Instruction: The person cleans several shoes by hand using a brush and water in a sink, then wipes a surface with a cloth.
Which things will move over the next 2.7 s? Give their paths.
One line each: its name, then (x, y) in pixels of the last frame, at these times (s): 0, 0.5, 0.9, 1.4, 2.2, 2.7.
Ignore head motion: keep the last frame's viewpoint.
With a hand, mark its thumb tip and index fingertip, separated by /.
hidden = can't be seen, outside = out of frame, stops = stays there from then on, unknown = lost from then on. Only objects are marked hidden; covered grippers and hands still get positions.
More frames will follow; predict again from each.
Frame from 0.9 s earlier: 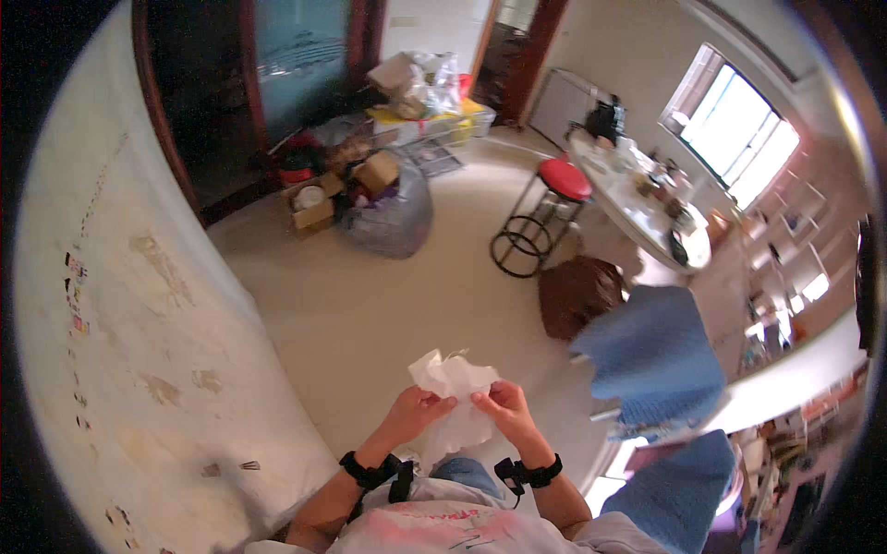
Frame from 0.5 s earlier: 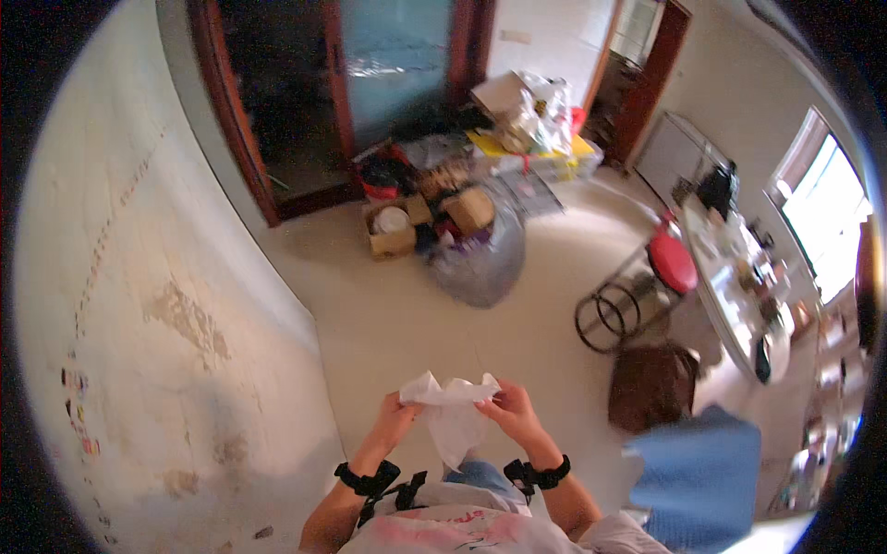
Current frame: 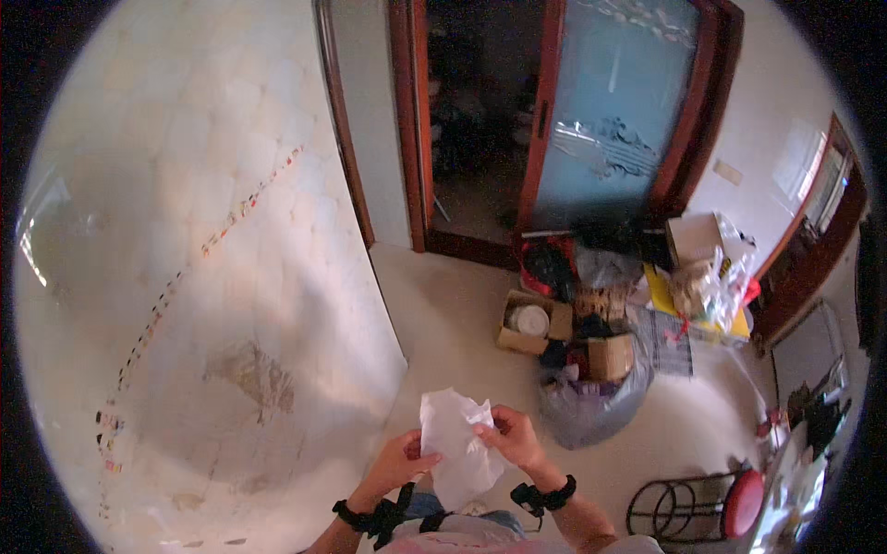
white paper tissue: (459, 443) (420, 280) (398, 253) (413, 219) (339, 189) (289, 172)
left hand: (435, 450)/(436, 440) (385, 302)/(390, 284) (375, 272)/(375, 257) (409, 238)/(399, 230) (323, 198)/(320, 192) (277, 183)/(277, 181)
right hand: (476, 427)/(481, 424) (452, 251)/(448, 251) (349, 210)/(335, 201) (318, 217)/(293, 194) (356, 172)/(336, 191) (304, 151)/(292, 168)

